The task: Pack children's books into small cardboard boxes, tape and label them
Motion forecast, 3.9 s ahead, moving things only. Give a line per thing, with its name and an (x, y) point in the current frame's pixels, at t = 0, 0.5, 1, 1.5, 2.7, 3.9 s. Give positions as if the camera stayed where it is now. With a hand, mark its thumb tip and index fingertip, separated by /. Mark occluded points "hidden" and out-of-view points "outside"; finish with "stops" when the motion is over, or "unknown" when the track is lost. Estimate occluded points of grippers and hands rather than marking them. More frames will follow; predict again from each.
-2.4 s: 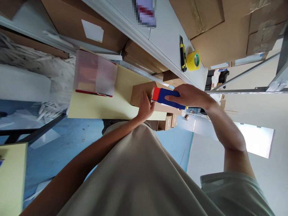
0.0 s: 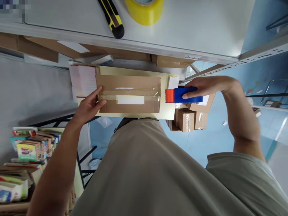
small brown cardboard box: (129, 94) (129, 94) (130, 95) (132, 95) (121, 103) (116, 101)
blue and orange tape dispenser: (184, 95) (175, 97) (175, 98) (175, 99) outside outside
left hand: (108, 102)/(102, 86) (111, 91)/(100, 86) (122, 91)/(103, 78) (122, 91)/(103, 79) (68, 58)/(48, 27) (83, 106)/(90, 103)
right hand: (179, 93)/(191, 95) (174, 101)/(179, 101) unknown

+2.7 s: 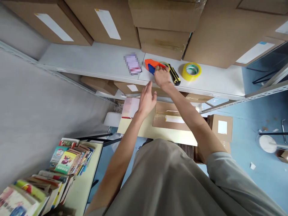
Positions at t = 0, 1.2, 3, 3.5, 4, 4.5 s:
plastic-wrapped pink and red books: (130, 108) (130, 108) (130, 108) (132, 107) (132, 107) (128, 101)
left hand: (156, 91)/(153, 80) (147, 117)/(146, 117) (139, 110)/(142, 113) (137, 110)/(130, 107) (135, 116)/(137, 112) (131, 109)/(131, 109)
right hand: (150, 67)/(154, 67) (190, 122)/(185, 121) unknown

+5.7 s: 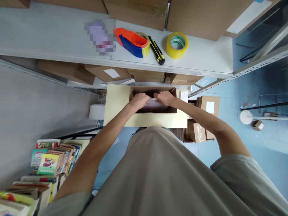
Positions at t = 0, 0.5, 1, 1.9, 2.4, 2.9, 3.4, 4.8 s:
small brown cardboard box: (153, 100) (153, 100) (153, 100) (152, 105) (153, 104) (153, 104) (153, 104) (144, 107)
left hand: (148, 101)/(149, 101) (147, 103)/(150, 102) (127, 105)/(124, 97) (141, 119)/(141, 107) (142, 107)/(135, 90) (137, 105)/(138, 102) (136, 103)/(137, 102) (126, 64)/(129, 67)
right hand: (157, 100)/(156, 97) (157, 101)/(156, 100) (180, 102)/(179, 100) (168, 119)/(166, 112) (171, 106)/(175, 92) (170, 104)/(170, 105) (170, 104)/(171, 104) (129, 46)/(133, 42)

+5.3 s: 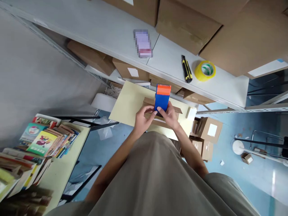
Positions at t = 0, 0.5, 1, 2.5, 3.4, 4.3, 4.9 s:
small brown cardboard box: (162, 116) (162, 116) (162, 116) (158, 114) (156, 114) (160, 113) (162, 113)
blue and orange tape dispenser: (162, 98) (155, 113) (149, 121) (149, 109) (150, 107) (197, 122) (194, 124)
left hand: (156, 110)/(154, 108) (149, 118)/(148, 113) (141, 113)/(140, 115) (143, 108)/(142, 107) (149, 113)/(151, 105) (148, 112)/(147, 105) (152, 111)/(142, 103)
right hand: (158, 106)/(160, 102) (153, 120)/(156, 117) (150, 129)/(154, 124) (142, 108)/(154, 113) (140, 107)/(154, 109) (194, 123)/(202, 126) (195, 125)/(198, 127)

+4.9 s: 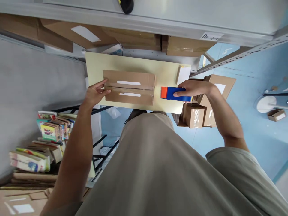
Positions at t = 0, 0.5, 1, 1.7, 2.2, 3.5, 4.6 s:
small brown cardboard box: (129, 88) (130, 88) (130, 88) (121, 88) (117, 89) stops
blue and orange tape dispenser: (175, 94) (162, 91) (159, 85) (155, 100) (158, 98) (164, 112) (172, 96)
left hand: (113, 87)/(106, 79) (117, 85)/(107, 79) (116, 87)/(113, 87) (115, 102)/(112, 102) (116, 106)/(108, 102) (154, 117)/(154, 117) (139, 102)/(139, 103)
right hand: (172, 95)/(181, 97) (162, 95)/(164, 94) (158, 86)/(159, 90) (153, 102)/(155, 104) (155, 104)/(159, 99) (167, 117)/(167, 110) (171, 102)/(176, 93)

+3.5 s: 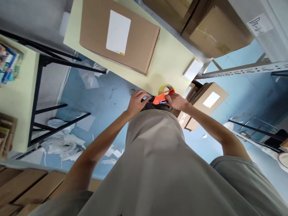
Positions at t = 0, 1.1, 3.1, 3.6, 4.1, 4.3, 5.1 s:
small brown cardboard box: (120, 35) (120, 35) (120, 32) (127, 34) (133, 36) (134, 36) (129, 37)
blue and orange tape dispenser: (162, 97) (173, 86) (168, 61) (139, 74) (140, 78) (167, 87) (144, 79)
left hand: (151, 97)/(149, 98) (137, 74)/(135, 76) (130, 61)/(117, 50) unknown
right hand: (162, 103)/(163, 98) (171, 91)/(178, 85) (167, 67)/(169, 62) (141, 80)/(139, 77) (140, 83)/(136, 82) (164, 91)/(167, 88) (149, 84)/(145, 80)

